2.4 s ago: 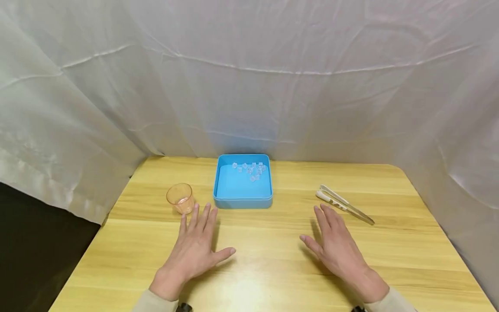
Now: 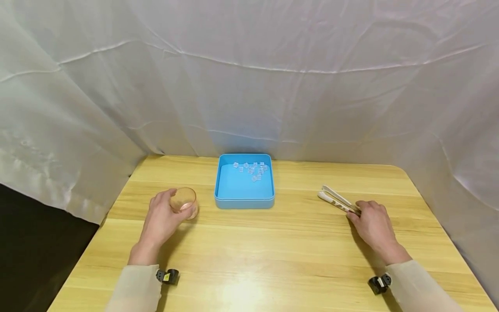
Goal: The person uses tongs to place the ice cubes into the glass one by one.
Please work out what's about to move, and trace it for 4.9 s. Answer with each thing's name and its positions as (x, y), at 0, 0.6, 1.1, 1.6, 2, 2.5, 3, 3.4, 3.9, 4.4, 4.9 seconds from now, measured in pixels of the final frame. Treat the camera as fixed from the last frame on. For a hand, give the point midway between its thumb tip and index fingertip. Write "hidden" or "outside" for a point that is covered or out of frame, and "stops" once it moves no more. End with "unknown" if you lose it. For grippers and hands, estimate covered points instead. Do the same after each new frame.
small amber glass: (185, 202) (189, 211) (206, 218) (223, 224) (237, 227) (250, 228) (253, 228) stops
left hand: (186, 199) (192, 207) (209, 215) (227, 223) (240, 226) (253, 227) (256, 228) stops

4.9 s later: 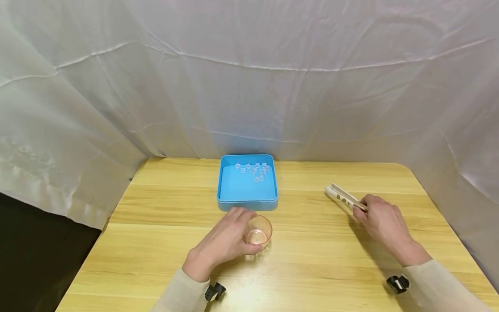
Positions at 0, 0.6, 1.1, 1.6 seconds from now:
white and gold tongs: (352, 201) (356, 200) (336, 190) (301, 177)
right hand: (361, 208) (365, 208) (346, 196) (313, 184)

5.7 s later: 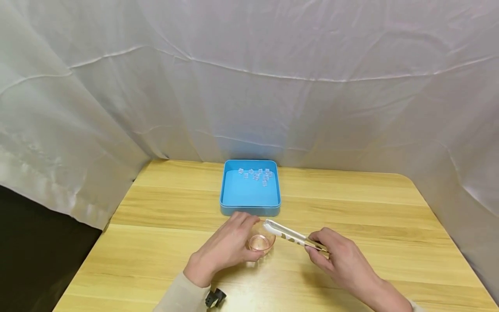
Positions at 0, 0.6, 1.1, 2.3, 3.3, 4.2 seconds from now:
white and gold tongs: (296, 238) (291, 244) (291, 244) (292, 244) (290, 206) (279, 182)
clear ice cube: (267, 224) (262, 231) (262, 231) hidden (260, 239) (260, 239)
right hand: (309, 246) (303, 253) (303, 253) (304, 252) (301, 215) (289, 190)

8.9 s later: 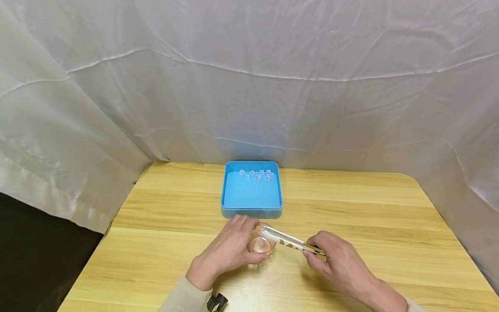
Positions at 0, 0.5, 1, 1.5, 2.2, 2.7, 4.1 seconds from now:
white and gold tongs: (294, 242) (294, 242) (294, 242) (294, 242) (294, 242) (297, 236) (288, 179)
clear ice cube: (265, 230) (265, 229) (264, 244) hidden hidden hidden hidden
right hand: (305, 250) (306, 251) (306, 251) (306, 251) (306, 250) (308, 243) (298, 188)

